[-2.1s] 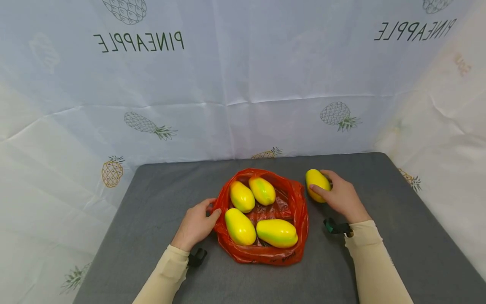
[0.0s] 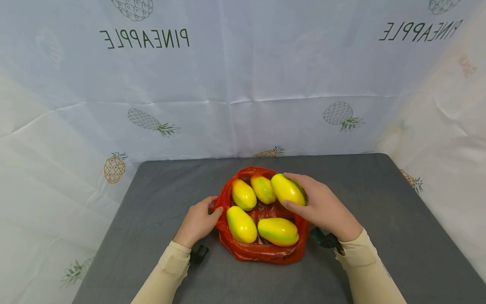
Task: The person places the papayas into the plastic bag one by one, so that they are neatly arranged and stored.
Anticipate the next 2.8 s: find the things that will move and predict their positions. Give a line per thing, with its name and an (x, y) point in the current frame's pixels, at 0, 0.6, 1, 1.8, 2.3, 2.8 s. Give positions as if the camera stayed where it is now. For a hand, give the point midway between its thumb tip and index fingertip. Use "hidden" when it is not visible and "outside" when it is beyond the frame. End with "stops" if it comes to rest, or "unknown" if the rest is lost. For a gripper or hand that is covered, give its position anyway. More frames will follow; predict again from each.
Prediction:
yellow papaya: (288, 191) (279, 199) (277, 201) (277, 204) (276, 206) (276, 209)
right hand: (284, 190) (274, 199) (273, 202) (273, 206) (274, 208) (276, 211)

